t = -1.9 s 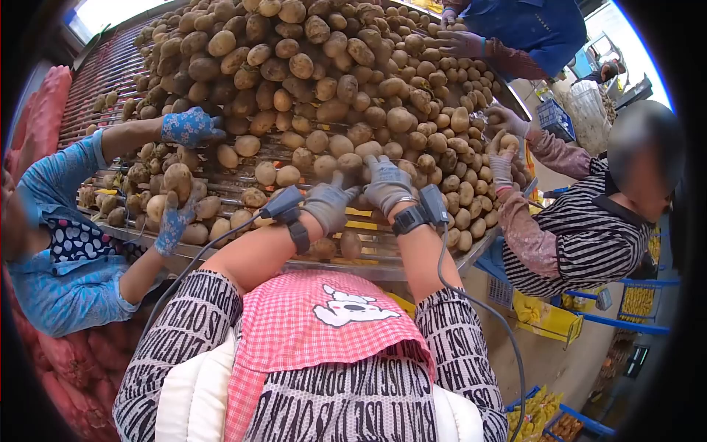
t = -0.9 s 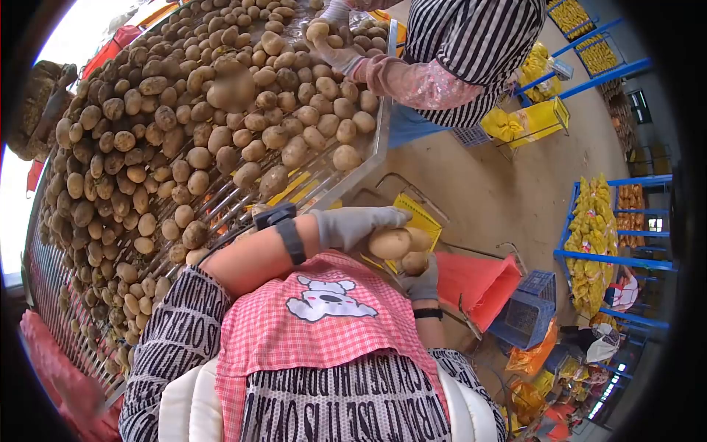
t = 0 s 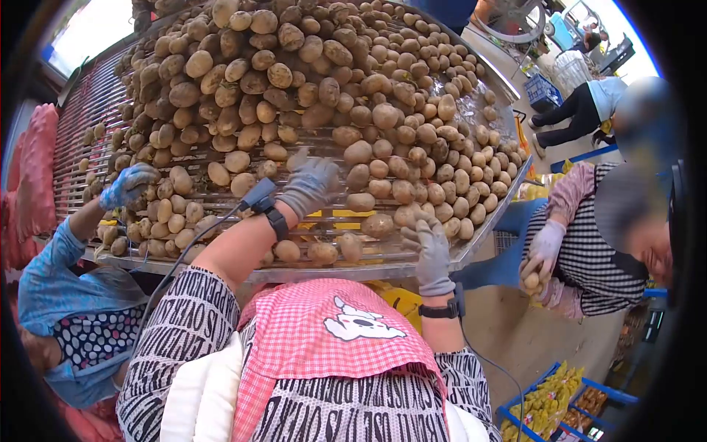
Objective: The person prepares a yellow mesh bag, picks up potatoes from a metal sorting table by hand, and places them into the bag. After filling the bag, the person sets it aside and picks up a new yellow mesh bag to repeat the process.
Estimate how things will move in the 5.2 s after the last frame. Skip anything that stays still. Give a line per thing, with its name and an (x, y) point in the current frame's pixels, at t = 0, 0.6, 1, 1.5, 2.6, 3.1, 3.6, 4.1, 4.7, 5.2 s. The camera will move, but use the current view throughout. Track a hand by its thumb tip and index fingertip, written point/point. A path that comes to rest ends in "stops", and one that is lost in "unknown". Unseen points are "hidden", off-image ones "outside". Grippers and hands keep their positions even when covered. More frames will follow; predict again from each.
handful of potatoes: hidden (332, 151) hidden hidden (426, 282) hidden hidden hidden hidden hidden
handful of potatoes: hidden hidden hidden (368, 120) (444, 333) hidden hidden hidden hidden hidden
handful of potatoes: hidden hidden hidden hidden hidden hidden hidden hidden (294, 195) (383, 266)
handful of potatoes: hidden hidden hidden hidden hidden hidden hidden (342, 228) (338, 231) (429, 297)
left hand: (332, 192)/(335, 172) (346, 151)/(338, 148) (348, 154)/(356, 134) (364, 164)/(368, 151) (441, 258)/(446, 280) (427, 299)/(419, 299) (339, 202)/(343, 182) (311, 171)/(315, 169) (299, 197)/(310, 187) (397, 248)/(407, 258)
right hand: (422, 223)/(417, 214) (349, 174)/(353, 151) (348, 198)/(355, 178) (358, 131)/(370, 115) (465, 345)/(454, 326) (440, 321)/(430, 313) (378, 202)/(371, 197) (366, 232)/(368, 218) (337, 235)/(332, 217) (457, 296)/(442, 283)

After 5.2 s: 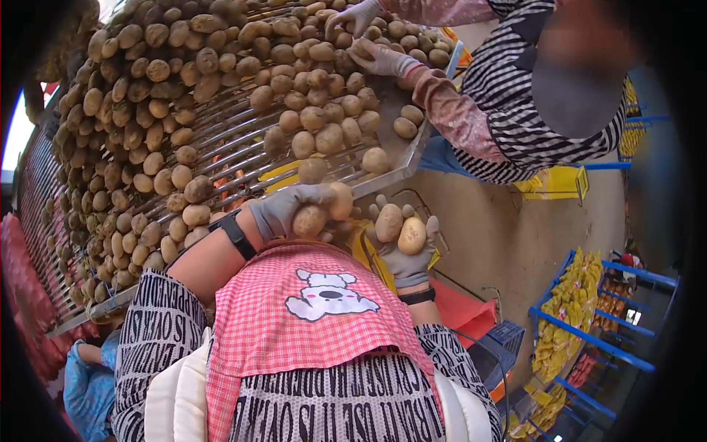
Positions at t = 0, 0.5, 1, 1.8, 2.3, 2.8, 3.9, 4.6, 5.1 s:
handful of potatoes: hidden hidden hidden (290, 108) (397, 227) hidden hidden hidden hidden
handful of potatoes: hidden hidden hidden (347, 132) (408, 275) hidden hidden hidden hidden
left hand: (328, 185)/(352, 192) (392, 223)/(398, 207) (291, 185)/(296, 165) (307, 141)/(312, 116) (405, 214)/(409, 212) (298, 138)/(286, 109) (246, 111)/(252, 95) (251, 110)/(255, 93) (250, 90)/(244, 72)
right hand: (436, 217)/(410, 208) (421, 249)/(412, 245) (359, 165)/(364, 143) (337, 150)/(345, 124) (426, 261)/(412, 257) (419, 214)/(410, 211) (309, 132)/(315, 93) (322, 124)/(329, 100) (305, 111)/(313, 98)

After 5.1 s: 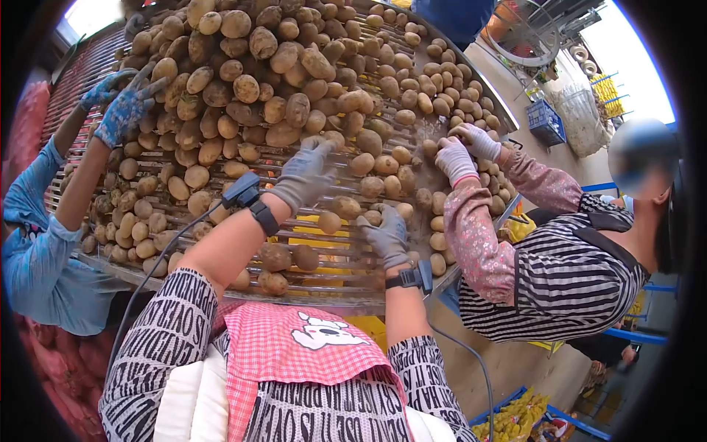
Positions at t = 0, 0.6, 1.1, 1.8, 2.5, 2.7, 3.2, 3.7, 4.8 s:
handful of potatoes: hidden hidden hidden hidden (227, 218) (221, 227) (277, 246) (341, 286) (367, 397)
handful of potatoes: hidden hidden hidden hidden (346, 181) (337, 177) (346, 235) (373, 288) (372, 409)
left hand: (327, 173)/(330, 149) (335, 195)/(351, 184) (326, 161)/(330, 136) (335, 170)/(343, 156) (206, 190)/(241, 189) (200, 201)/(235, 198) (262, 207)/(302, 220) (361, 270)/(367, 271) (387, 404)/(384, 401)
right hand: (364, 218)/(376, 206) (409, 231)/(402, 225) (405, 229)/(399, 225) (409, 230)/(402, 226) (347, 174)/(357, 157) (327, 171)/(343, 156) (357, 237)/(348, 217) (386, 277)/(379, 270) (389, 420)/(386, 402)

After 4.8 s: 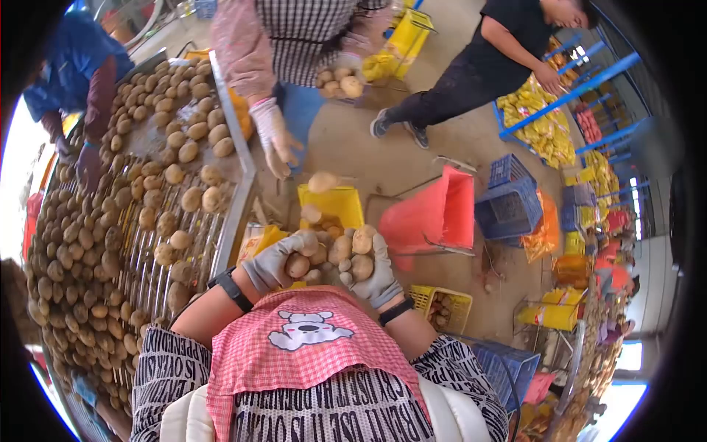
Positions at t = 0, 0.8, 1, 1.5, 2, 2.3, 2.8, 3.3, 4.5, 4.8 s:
small round potato: hidden hidden hidden (205, 218) (244, 224) (344, 298) (425, 358) hidden hidden hidden
left hand: (314, 238)/(331, 237) (385, 220)/(382, 223) (296, 228)/(301, 226) (177, 329)/(174, 324) (182, 316)/(177, 310) (223, 279)/(225, 271) (323, 267)/(327, 260) (211, 276)/(211, 269) (164, 347)/(143, 340) (169, 341)/(146, 334)
right hand: (379, 233)/(350, 232) (437, 230)/(424, 232) (369, 226)/(361, 229) (204, 221)/(201, 205) (248, 219)/(236, 212) (348, 289)/(342, 288) (425, 367)/(420, 360) (315, 276)/(310, 272) (182, 224)/(167, 200) (173, 223)/(168, 204)

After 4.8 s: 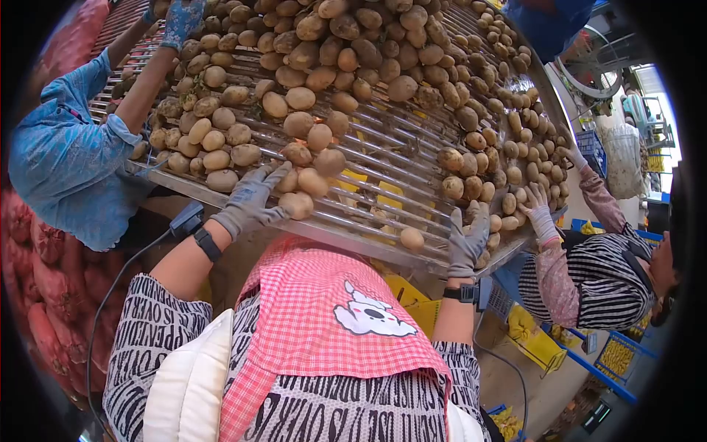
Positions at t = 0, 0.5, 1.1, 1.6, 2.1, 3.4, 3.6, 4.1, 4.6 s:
rough muddy potato: hidden hidden hidden (429, 203) (429, 249) hidden hidden hidden hidden
handful of potatoes: hidden hidden hidden hidden hidden (283, 175) (289, 172) (380, 223) (437, 328)
handful of potatoes: hidden hidden hidden hidden hidden (327, 206) (332, 208) (447, 307) (420, 335)
left hand: (292, 213)/(289, 166) (372, 176)/(374, 159) (331, 161)/(335, 125) (327, 173)/(336, 139) (317, 192)/(330, 162) (260, 154)/(295, 132) (278, 153)/(298, 139) (391, 203)/(404, 199) (454, 333)/(449, 325)
right hand: (452, 215)/(470, 204) (409, 207)/(422, 189) (411, 181)/(427, 160) (440, 199)/(440, 184) (443, 244)/(439, 229) (347, 213)/(341, 194) (356, 218)/(353, 197) (459, 309)/(455, 284) (429, 353)/(424, 343)

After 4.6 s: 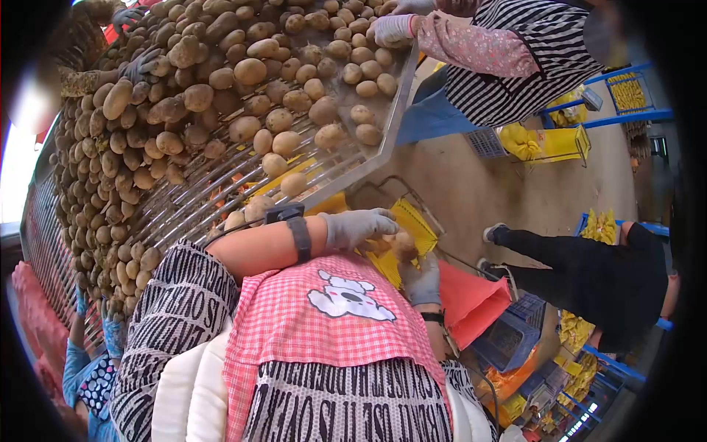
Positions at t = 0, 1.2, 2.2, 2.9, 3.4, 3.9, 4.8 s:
large oblong potato: (118, 98) (118, 98) (118, 98) (111, 98) (127, 132) (293, 190) hidden
round pale potato: hidden hidden hidden (235, 117) (271, 127) (349, 179) hidden
left hand: (396, 226)/(397, 220) (109, 275)/(106, 287) (181, 209)/(164, 217) (124, 112)/(116, 85) (93, 153)/(119, 117) (294, 231)/(294, 172) (220, 203)/(227, 195)
right hand: (428, 253)/(417, 249) (221, 239)/(215, 228) (283, 136)/(291, 109) (235, 130)/(227, 104) (292, 111)/(253, 117) (371, 185)/(322, 162) (292, 146)/(293, 137)

